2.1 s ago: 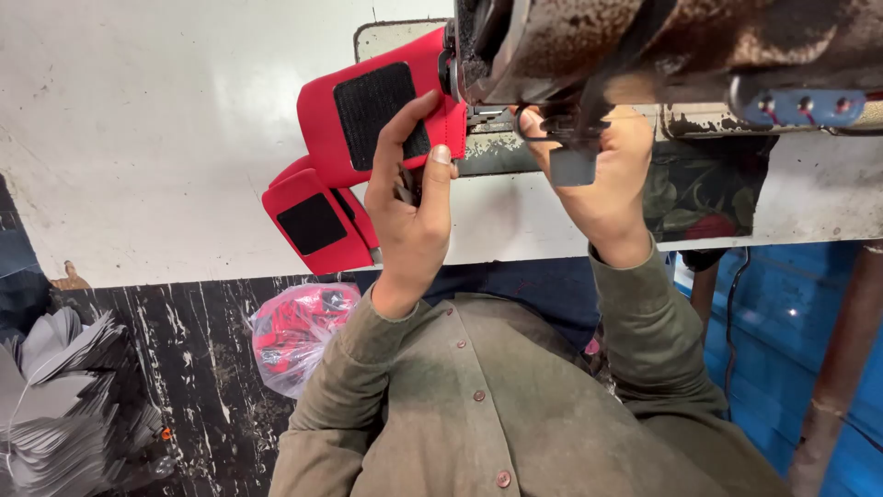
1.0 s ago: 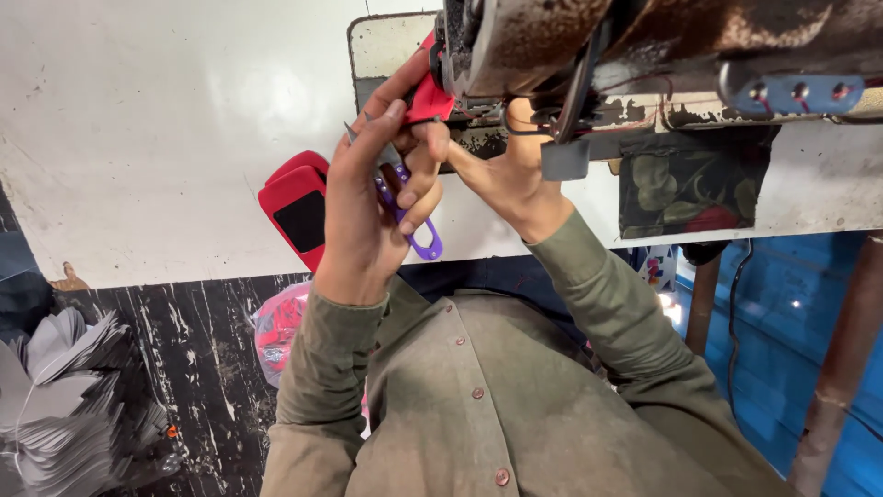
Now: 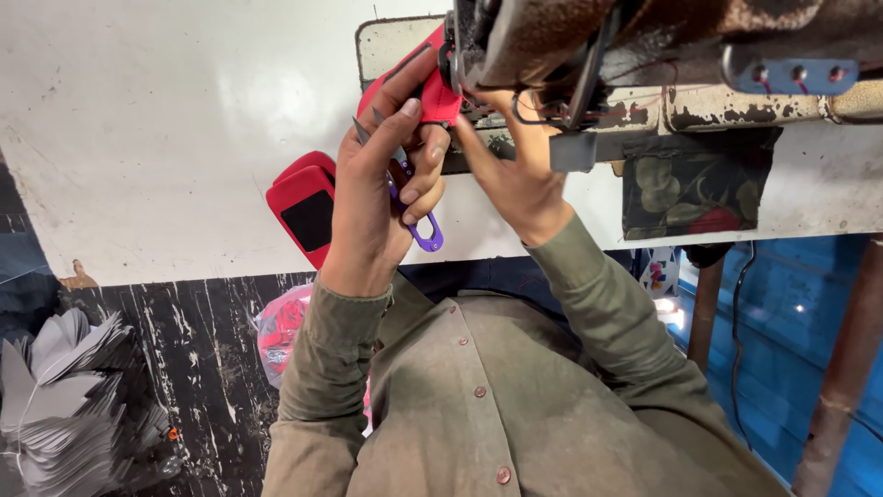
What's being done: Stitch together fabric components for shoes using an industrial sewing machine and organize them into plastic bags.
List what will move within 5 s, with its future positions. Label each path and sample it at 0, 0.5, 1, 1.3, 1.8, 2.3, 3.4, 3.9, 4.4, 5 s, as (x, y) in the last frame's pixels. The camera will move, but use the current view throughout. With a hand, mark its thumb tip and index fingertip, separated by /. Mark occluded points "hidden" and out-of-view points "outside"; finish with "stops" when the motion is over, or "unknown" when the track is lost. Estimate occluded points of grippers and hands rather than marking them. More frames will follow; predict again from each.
red fabric shoe piece with black patch: (411, 80) (385, 90) (379, 84) (375, 75) (364, 63) (418, 123) (534, 134) (531, 119) (464, 95) outside
purple thread snips: (402, 186) (401, 161) (403, 154) hidden hidden hidden hidden hidden hidden hidden
left hand: (407, 104)/(430, 53) (438, 121)/(434, 69) (441, 116)/(435, 72) (438, 103)/(435, 63) (436, 86)/(434, 47) (447, 21)/(432, 25) (448, 154)/(444, 120) (450, 150)/(449, 112) (447, 99)/(447, 66) (450, 72)/(447, 34)
right hand: (461, 114)/(474, 86) (521, 105)/(513, 102) (528, 128)/(527, 125) (545, 140)/(547, 121) (548, 145)/(535, 128) (511, 170)/(501, 142) (576, 125)/(615, 75) (569, 120)/(580, 87) (569, 95)/(573, 84) (580, 80)/(583, 35)

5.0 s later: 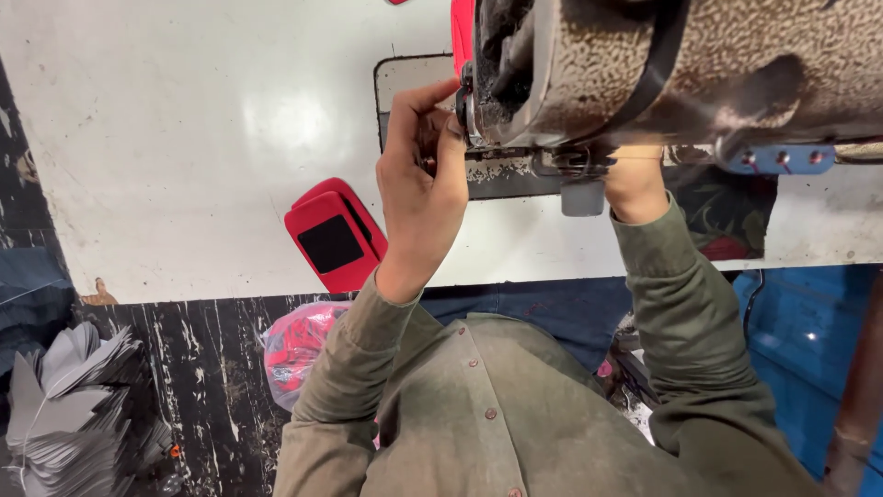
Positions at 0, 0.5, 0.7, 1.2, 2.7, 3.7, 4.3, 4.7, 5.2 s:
red fabric shoe piece with black patch: (462, 39) (459, 35) (457, 36) (433, 49) (426, 59) (398, 173) (414, 183) (411, 154) (411, 118)
purple thread snips: hidden hidden hidden (434, 186) (387, 118) (439, 255) (435, 254) (426, 225) hidden
left hand: (456, 121)/(454, 88) (451, 111)/(450, 86) (448, 96)/(440, 48) (455, 121)/(458, 90) (412, 52)/(415, 39) (436, 209)/(436, 177) (457, 216)/(444, 181) (456, 184)/(443, 148) (456, 145)/(450, 111)
right hand: (577, 124)/(579, 84) (611, 73)/(581, 32) (585, 127)/(577, 87) (499, 184)/(497, 143) (518, 190)/(484, 137) (525, 190)/(485, 134) (517, 146)/(529, 154) (589, 171)/(600, 145) (614, 205)/(616, 185)

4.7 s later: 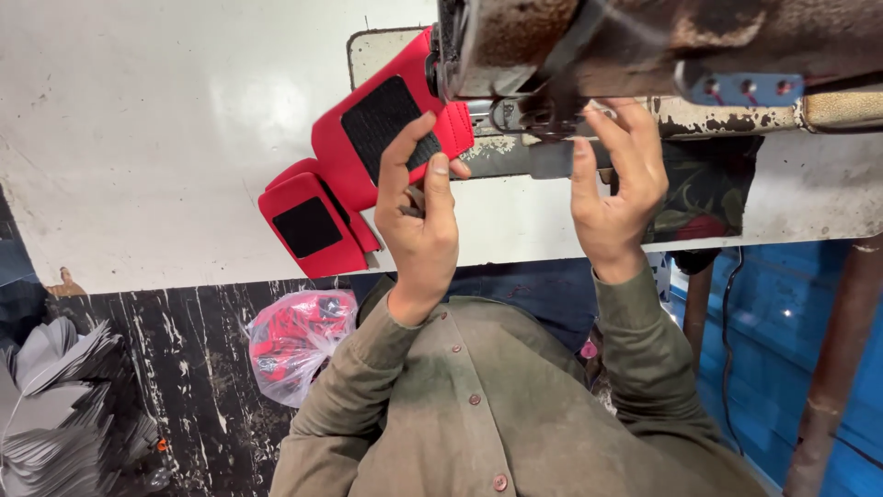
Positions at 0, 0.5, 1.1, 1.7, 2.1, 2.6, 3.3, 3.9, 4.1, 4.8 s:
red fabric shoe piece with black patch: (392, 127) (391, 86) (373, 59) (322, 20) (285, 40) (234, 68) (234, 68) (234, 68) (234, 68) hidden
red fabric shoe piece with black patch: (309, 226) (309, 226) (309, 226) (327, 241) (336, 248) (348, 257) (363, 208) (314, 108) (312, 110) (314, 94)
red fabric shoe piece with black patch: (350, 221) (350, 221) (350, 221) (322, 221) (313, 222) (304, 222) (299, 247) stops
purple thread snips: (411, 204) hidden hidden hidden hidden hidden (332, 294) (337, 181) (337, 184) (336, 161)
left hand: (442, 160)/(427, 121) (440, 117)/(433, 80) (426, 99)/(425, 62) (373, 40)/(381, 22) (273, 15)/(260, 24) (336, 227)/(310, 226) (369, 258)/(285, 220) (381, 142)/(364, 118) (380, 143)/(362, 124) (377, 119)/(363, 106)
right hand: (580, 144)/(592, 116) (606, 180)/(607, 159) (781, 217)/(790, 179) unknown

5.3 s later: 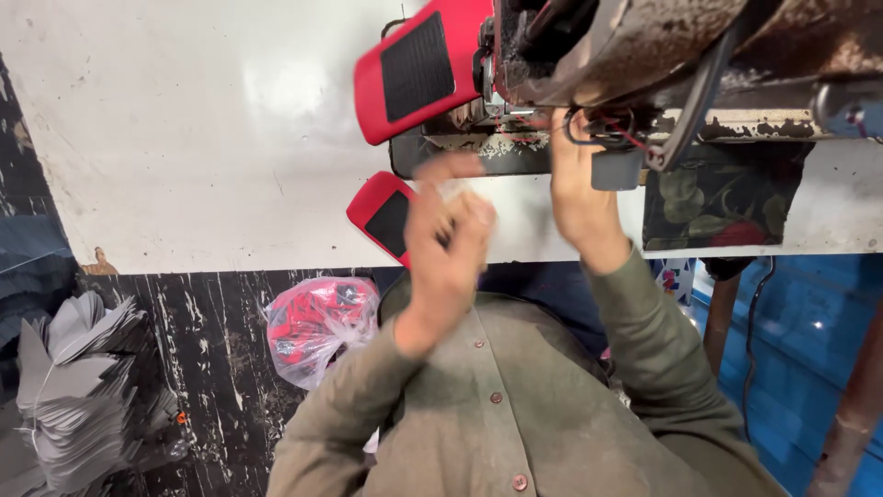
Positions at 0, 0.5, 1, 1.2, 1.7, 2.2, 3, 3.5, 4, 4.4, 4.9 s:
red fabric shoe piece with black patch: (421, 69) (458, 51) (432, 78) (444, 68) (470, 86) (471, 176) (471, 160) (471, 161) (525, 178) (572, 161) (573, 155)
purple thread snips: (444, 232) (446, 123) outside outside (461, 19) (409, 161) (408, 148) (409, 150) (397, 142) (467, 233) (467, 218)
left hand: (487, 208)/(482, 175) (440, 89)/(450, 36) outside outside (480, 30)/outside (447, 146)/(440, 100) (445, 131)/(442, 96) (444, 129)/(438, 93) (447, 148)/(440, 106) (505, 221)/(493, 175) (504, 203)/(495, 161)
right hand: (557, 132)/(558, 100) (558, 79)/(553, 57) (573, 130)/(564, 115) (575, 125)/(567, 112) (596, 152)/(582, 143) (514, 223)/(503, 243) (516, 209)/(499, 219) (519, 206)/(501, 218) (604, 199)/(596, 200) (582, 199)/(594, 167) (579, 186)/(602, 155)

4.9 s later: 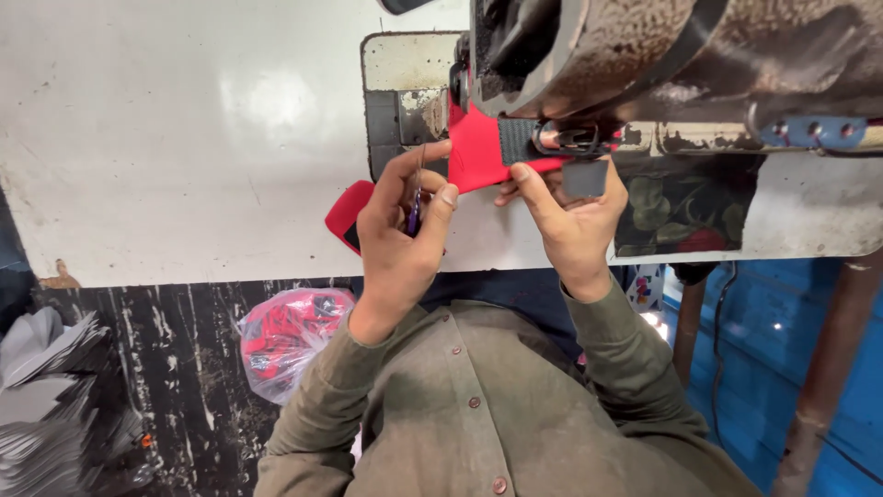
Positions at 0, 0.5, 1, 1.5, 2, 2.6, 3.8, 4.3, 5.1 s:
red fabric shoe piece with black patch: (517, 142) (482, 120) (498, 104) (495, 100) (509, 97) (488, 108) (457, 22) (419, 32) (406, 15)
purple thread snips: (415, 204) (417, 133) (319, 54) (330, 36) (387, 84) (418, 158) (416, 57) (394, 80) (390, 84)
left hand: (451, 189)/(441, 148) (446, 123)/(440, 83) (356, 42)/(377, 48) (383, 33)/(397, 47) (419, 69)/(423, 77) (455, 151)/(446, 104) (448, 59)/(445, 20) (436, 68)/(432, 39) (441, 71)/(440, 50)
right hand: (524, 172)/(544, 141) (527, 123)/(534, 119) (534, 127)/(540, 120) (530, 128)/(537, 113) (533, 127)/(553, 97) (522, 127)/(526, 125) (556, 134)/(580, 123) (566, 121)/(564, 95) (493, 162)/(483, 110)

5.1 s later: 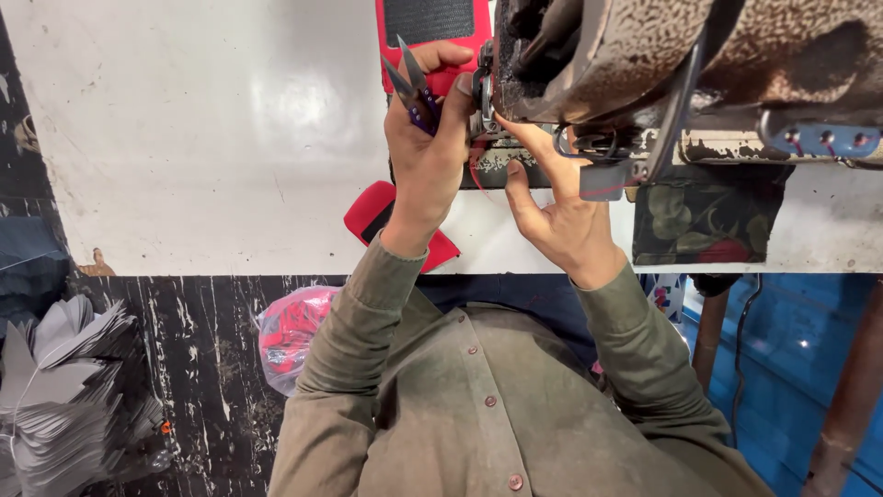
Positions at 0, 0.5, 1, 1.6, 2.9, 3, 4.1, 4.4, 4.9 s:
red fabric shoe piece with black patch: (433, 25) (404, 148) (415, 151) (420, 129) (477, 66) (443, 149) (526, 138) (487, 118) (481, 29)
purple thread snips: (415, 90) (382, 202) (415, 212) (416, 187) (436, 73) (439, 58) (432, 165) (439, 127) (432, 107)
left hand: (465, 78)/(464, 58) (439, 186)/(422, 160) (466, 190)/(454, 167) (468, 166)/(457, 143) (443, 56)/(458, 23) (445, 65)/(459, 34) (461, 161)/(464, 114) (468, 130)/(470, 86) (471, 111)/(468, 71)
right hand: (512, 167)/(505, 117) (538, 171)/(518, 124) (531, 166)/(508, 120) (518, 132)/(526, 128) (512, 170)/(518, 125) (532, 180)/(550, 134) (573, 146)/(590, 121) (566, 141)/(583, 111) (587, 117)/(597, 73)

